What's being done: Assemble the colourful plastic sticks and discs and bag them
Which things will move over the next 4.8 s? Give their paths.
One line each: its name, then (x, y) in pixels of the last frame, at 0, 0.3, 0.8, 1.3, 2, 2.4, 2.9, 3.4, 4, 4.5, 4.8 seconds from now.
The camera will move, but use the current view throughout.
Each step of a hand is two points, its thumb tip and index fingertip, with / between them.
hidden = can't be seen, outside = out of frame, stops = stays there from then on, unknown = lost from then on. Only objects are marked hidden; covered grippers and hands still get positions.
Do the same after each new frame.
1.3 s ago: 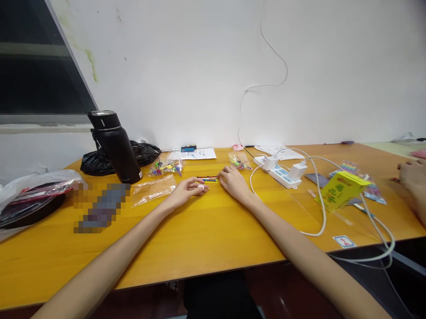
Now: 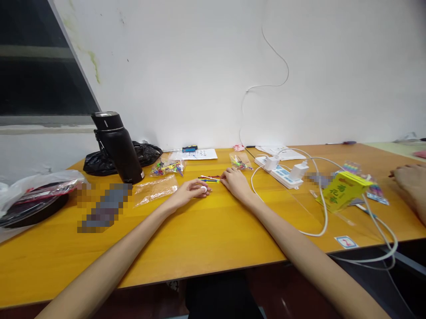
white plastic disc: (204, 189) (203, 188) (199, 179) (198, 177) (199, 175) (198, 176) (200, 178) (201, 179) (200, 180) (149, 209) (148, 209)
white plastic stick: (212, 181) (211, 180) (201, 168) (198, 177) (200, 176) (199, 177) (200, 178) (201, 179) (201, 180) (147, 211) (147, 212)
green plastic disc: hidden hidden hidden hidden hidden hidden hidden (232, 185) (232, 185) (225, 185) (220, 185)
left hand: (209, 189)/(209, 188) (209, 189)/(208, 188) (202, 180)/(202, 175) (201, 179)/(202, 174) (204, 180)/(201, 170) (202, 178)/(202, 171) (204, 180)/(204, 173) (203, 179)/(205, 174) (203, 179)/(204, 180) (157, 203)/(153, 204) (157, 205)/(153, 205)
right hand: (222, 179)/(222, 179) (223, 179)/(223, 180) (211, 177)/(212, 175) (208, 182)/(210, 179) (211, 182)/(210, 182) (210, 183)/(209, 183) (205, 186)/(203, 185) (201, 190)/(203, 194) (200, 194)/(202, 196) (221, 183)/(221, 179) (225, 189)/(224, 186)

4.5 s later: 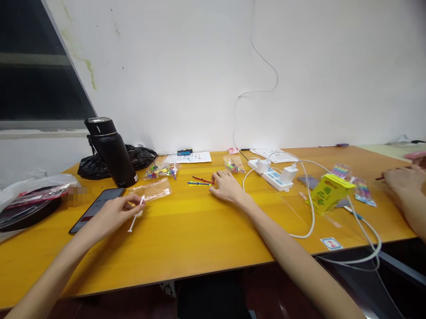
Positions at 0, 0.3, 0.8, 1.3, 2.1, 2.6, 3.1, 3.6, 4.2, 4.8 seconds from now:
green plastic disc: (214, 187) (209, 187) (201, 187) (193, 186) (193, 186) (194, 186) (193, 185) (190, 180) stops
green plastic stick: (198, 184) (198, 184) hidden hidden (203, 184) (205, 174) (197, 171) (191, 179) stops
left hand: (147, 206)/(143, 207) (147, 208)/(144, 208) (193, 194)/(189, 189) (197, 186)/(195, 185) (197, 186)/(195, 185) (198, 186)/(196, 185) (197, 184)/(197, 182) (192, 181)/(192, 178) (195, 183)/(193, 177) (196, 184)/(195, 176)
right hand: (212, 186)/(213, 182) (217, 191)/(215, 189) (200, 190)/(197, 186) (212, 184)/(208, 183) (210, 185)/(210, 185) (214, 177)/(214, 178) (206, 176)/(208, 177) (199, 183)/(202, 180) stops

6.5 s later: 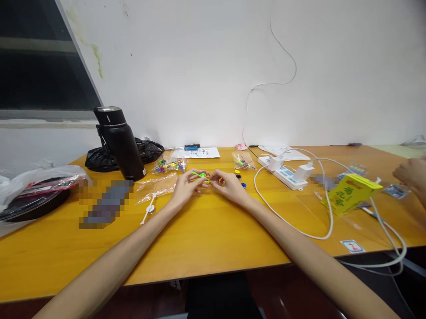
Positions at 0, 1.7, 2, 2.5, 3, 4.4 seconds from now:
green plastic disc: (203, 175) (142, 210) stops
green plastic stick: (202, 175) (140, 212) stops
red plastic disc: hidden hidden hidden (215, 180) (204, 178) (208, 175)
left hand: (207, 177)/(206, 173) (146, 202)/(140, 202) (191, 185)/(189, 183) (216, 180)/(215, 177) (212, 178)/(208, 174) (204, 180)/(212, 172)
right hand: (212, 182)/(209, 181) (231, 175)/(227, 174) (231, 175)/(228, 175) (212, 186)/(209, 179) (223, 180)/(223, 182) (213, 180)/(215, 184)

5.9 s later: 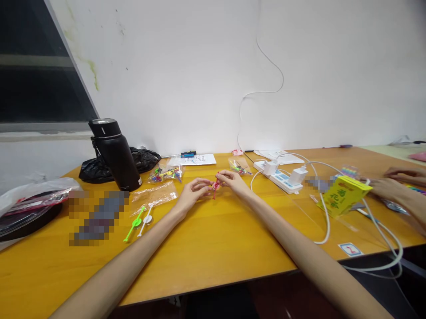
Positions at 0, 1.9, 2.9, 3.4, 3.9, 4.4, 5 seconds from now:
red plastic disc: (216, 186) hidden (127, 222) stops
red plastic stick: (216, 187) hidden (123, 225) stops
yellow plastic disc: hidden hidden hidden hidden hidden (205, 191) (195, 190)
right hand: (215, 176)/(216, 180) (233, 170)/(230, 171) (229, 178)/(227, 180) (222, 186)/(218, 186) (217, 186)/(215, 185) (206, 193)/(203, 190) (213, 187)/(213, 190)

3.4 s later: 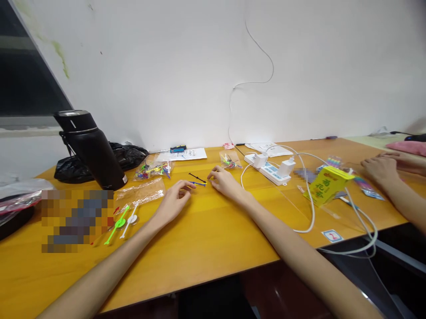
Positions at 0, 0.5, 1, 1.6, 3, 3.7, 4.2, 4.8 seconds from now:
yellow plastic disc: hidden hidden (194, 186) (184, 185) (180, 181) (188, 179) stops
yellow plastic stick: (194, 185) (194, 185) (194, 185) (194, 185) (191, 178) (185, 179) stops
left hand: (188, 194)/(196, 189) (190, 190)/(192, 185) (192, 187)/(192, 183) (189, 185)/(187, 182) (187, 182)/(184, 178) (191, 182)/(192, 177) stops
right hand: (212, 180)/(208, 180) (207, 181)/(205, 179) (194, 189)/(192, 185) (202, 182)/(203, 185) (199, 183)/(199, 183) (194, 180)/(194, 179) (191, 183)/(192, 184) (191, 182)/(195, 176)

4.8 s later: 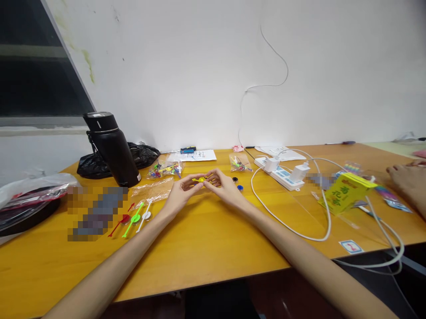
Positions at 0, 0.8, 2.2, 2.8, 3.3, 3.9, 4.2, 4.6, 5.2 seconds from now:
yellow plastic disc: (202, 179) (204, 183) (132, 197) (122, 233) stops
yellow plastic stick: (200, 180) (201, 182) (133, 200) (124, 233) (121, 234) (118, 237) stops
black plastic disc: (235, 179) (235, 179) (235, 179) (235, 179) (231, 177) (226, 174) (213, 179) (205, 182) (199, 181)
left hand: (204, 184)/(206, 176) (206, 186)/(210, 180) (138, 196)/(141, 191) (130, 228)/(128, 223) (131, 227)/(128, 225) (136, 222)/(136, 215) (204, 194)/(201, 182) (207, 183)/(205, 180) (204, 182)/(201, 180)
right hand: (203, 183)/(206, 178) (203, 187)/(199, 185) (207, 182)/(201, 185) (208, 182)/(202, 186) (227, 172)/(223, 172) (225, 177)/(222, 175) (213, 182)/(209, 179) (210, 186)/(204, 180) (215, 182)/(213, 183)

